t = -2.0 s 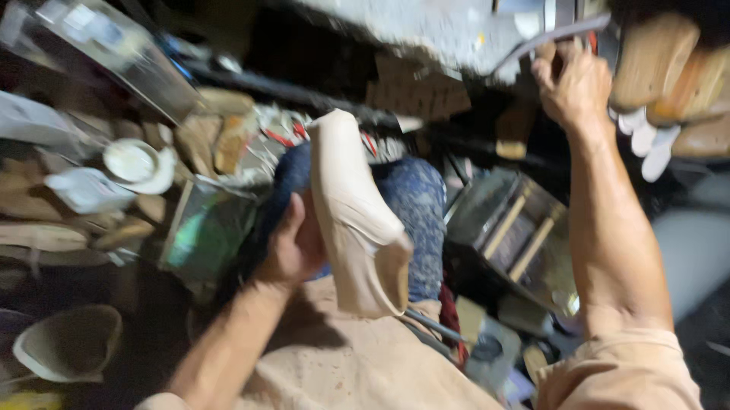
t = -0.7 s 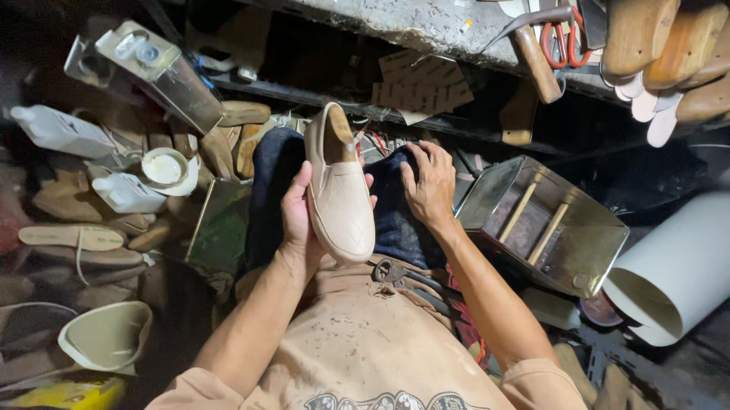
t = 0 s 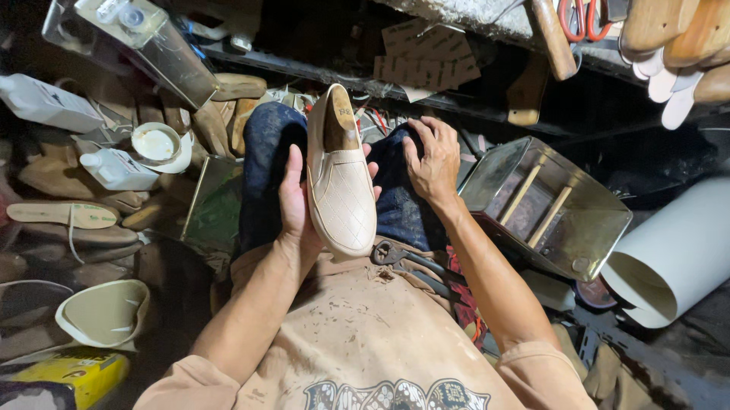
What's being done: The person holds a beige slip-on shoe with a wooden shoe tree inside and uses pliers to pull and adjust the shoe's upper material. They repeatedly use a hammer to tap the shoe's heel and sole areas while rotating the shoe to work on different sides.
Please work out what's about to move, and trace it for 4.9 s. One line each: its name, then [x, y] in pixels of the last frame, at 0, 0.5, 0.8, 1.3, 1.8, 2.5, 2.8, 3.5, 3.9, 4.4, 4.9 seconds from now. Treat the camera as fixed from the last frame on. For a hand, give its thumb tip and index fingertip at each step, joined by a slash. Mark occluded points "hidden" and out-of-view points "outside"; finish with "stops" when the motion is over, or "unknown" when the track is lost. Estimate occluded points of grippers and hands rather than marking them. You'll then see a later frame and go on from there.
beige slip-on shoe on a wooden last: [341, 173] [356, 188] [369, 172] [351, 133] [362, 122] [380, 146] [368, 132] [379, 152] [372, 135] [375, 148] [365, 133]
dark-handled metal pliers: [413, 268] [413, 268] [408, 264] [403, 209] [404, 153] [427, 200] [413, 188] [409, 220] [400, 196] [391, 226] [375, 199]
left hand: [294, 154]/[350, 147] [320, 199]/[371, 205] [376, 179]/[352, 128] [343, 161]/[348, 118] [347, 143]/[357, 119] [373, 174]/[385, 143] [360, 153]/[373, 127] [375, 181]/[386, 153] [360, 155]/[369, 131] [367, 173]/[375, 147] [346, 147]/[352, 128]
right hand: [407, 146]/[411, 128] [420, 197]/[419, 185] [426, 289]/[430, 278] [396, 250]/[396, 262] [409, 201]/[396, 214] [463, 250]/[443, 222] [453, 220]/[427, 199] [421, 256]/[430, 237] [423, 228]/[408, 198] [400, 251]/[403, 229] [385, 217]/[380, 203]

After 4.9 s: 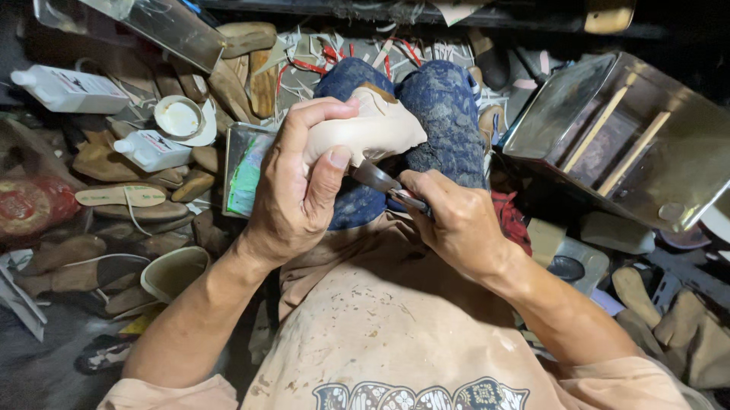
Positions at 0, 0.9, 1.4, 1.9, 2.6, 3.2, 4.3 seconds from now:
beige slip-on shoe on a wooden last: [365, 129] [363, 133] [384, 170] [377, 148] [370, 157] [365, 163] [363, 158]
dark-handled metal pliers: [395, 190] [381, 209] [473, 258] stops
cobbler's hammer with wooden handle: hidden hidden outside [452, 37] [397, 58] [467, 100] [364, 172]
left hand: [339, 158]/[349, 120] [344, 173]/[342, 134] [390, 164]/[372, 116] [393, 156]/[377, 104] [385, 162]/[368, 106] [351, 153]/[328, 99] [361, 146]/[325, 102]
right hand: [411, 205]/[403, 190] [386, 230]/[398, 233] outside [476, 106]/[497, 129] [430, 126]/[470, 156] [471, 142]/[465, 153] [406, 189]/[407, 177]

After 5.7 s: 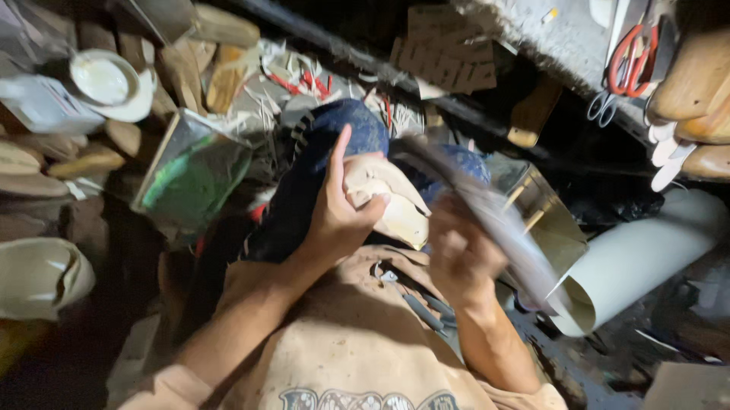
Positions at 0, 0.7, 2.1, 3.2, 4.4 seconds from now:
beige slip-on shoe on a wooden last: [386, 200] [409, 241] [356, 213] [362, 199] [386, 208]
cobbler's hammer with wooden handle: [479, 214] [572, 236] [681, 53] [701, 121] [701, 121]
left hand: [388, 204]/[348, 132] [419, 277]/[423, 189] [323, 167]/[359, 143] [335, 165]/[363, 147] [350, 185]/[391, 185]
right hand: [448, 229]/[431, 224] [481, 250]/[476, 241] [578, 68]/[591, 65] [420, 229]/[429, 208] [396, 276]/[433, 228]

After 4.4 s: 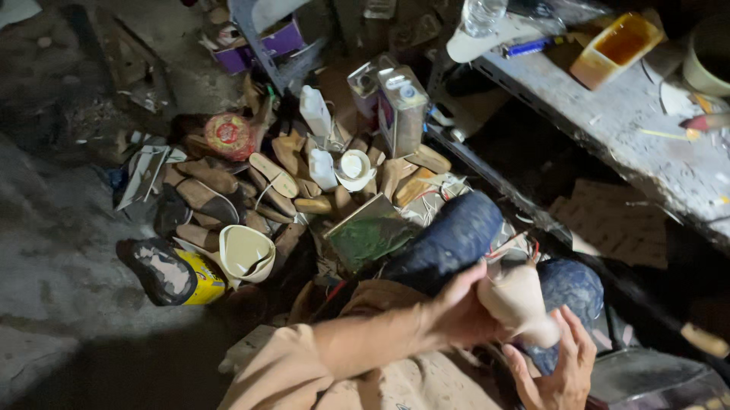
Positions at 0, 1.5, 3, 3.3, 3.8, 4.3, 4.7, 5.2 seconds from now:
beige slip-on shoe on a wooden last: [517, 298] [565, 292] [546, 292] [557, 299] [556, 305] [559, 316] [559, 300] [560, 316]
dark-handled metal pliers: hidden [593, 331] [589, 377] [577, 382] [584, 364] [604, 388] [575, 360] [585, 381]
left hand: [491, 267]/[527, 282] [565, 287]/[559, 288] [543, 315]/[570, 280] [553, 325]/[582, 289] [544, 331]/[581, 295] [549, 339]/[589, 314] [559, 324]/[586, 293] [551, 341]/[592, 314]
right hand: [511, 354]/[561, 318] [593, 359]/[561, 357] [581, 409]/[561, 384] outside/[557, 400] [585, 390]/[561, 392] outside [562, 377]/[550, 370] outside/[553, 380]

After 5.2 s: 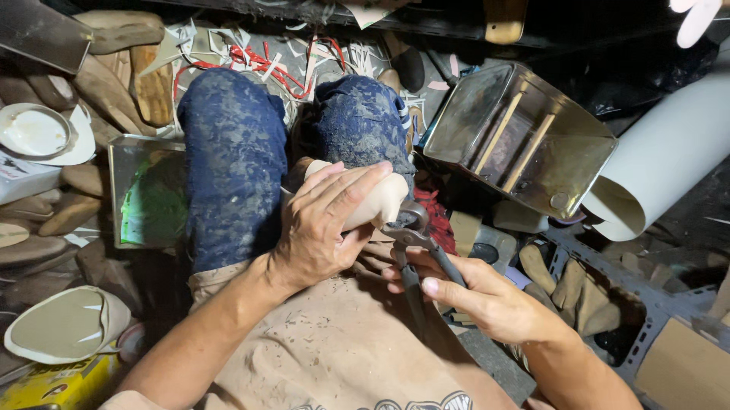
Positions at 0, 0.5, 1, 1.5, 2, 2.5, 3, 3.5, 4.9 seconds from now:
beige slip-on shoe on a wooden last: [363, 196] [357, 203] [360, 180] [353, 165] [356, 200] [346, 202] [325, 171] [322, 167] [336, 183]
dark-handled metal pliers: [417, 248] [449, 267] [424, 228] [407, 209] [401, 245] [397, 242] [381, 219] [369, 189] [401, 257]
left hand: [373, 223]/[386, 176] [374, 239]/[403, 192] [376, 205]/[385, 154] [362, 194]/[374, 137] [361, 226]/[368, 176] [364, 221]/[365, 181] [315, 163]/[331, 125] [312, 162]/[330, 126] [384, 195]/[360, 126]
right hand: [428, 290]/[395, 259] [446, 297]/[456, 321] [420, 264]/[432, 297] [407, 243]/[388, 231] [403, 268]/[398, 261] [400, 260]/[401, 266] [383, 242]/[375, 237] [381, 219]/[388, 235] unknown

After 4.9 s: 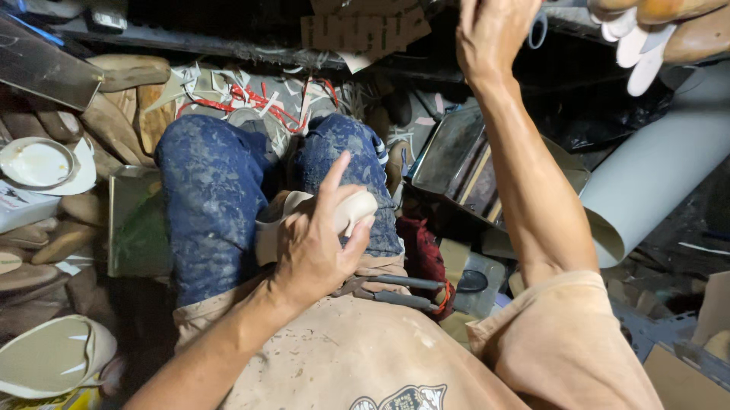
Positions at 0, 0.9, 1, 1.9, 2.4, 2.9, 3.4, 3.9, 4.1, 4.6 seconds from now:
beige slip-on shoe on a wooden last: [325, 216] [338, 209] [339, 206] [319, 201] [316, 207] [316, 210] [319, 204] [325, 210] [322, 207] [320, 275]
cobbler's hammer with wooden handle: hidden [467, 184] [444, 192] [392, 222] [376, 199] [400, 191] [428, 163] [406, 204] [378, 184] [471, 225]
left hand: [370, 227]/[347, 166] [358, 223]/[337, 158] [355, 218]/[334, 153] [325, 193]/[286, 134] [325, 192]/[291, 134] [292, 160]/[343, 156] [342, 189]/[330, 152] [337, 187]/[313, 140] [336, 186]/[313, 139] [346, 310]/[329, 238]

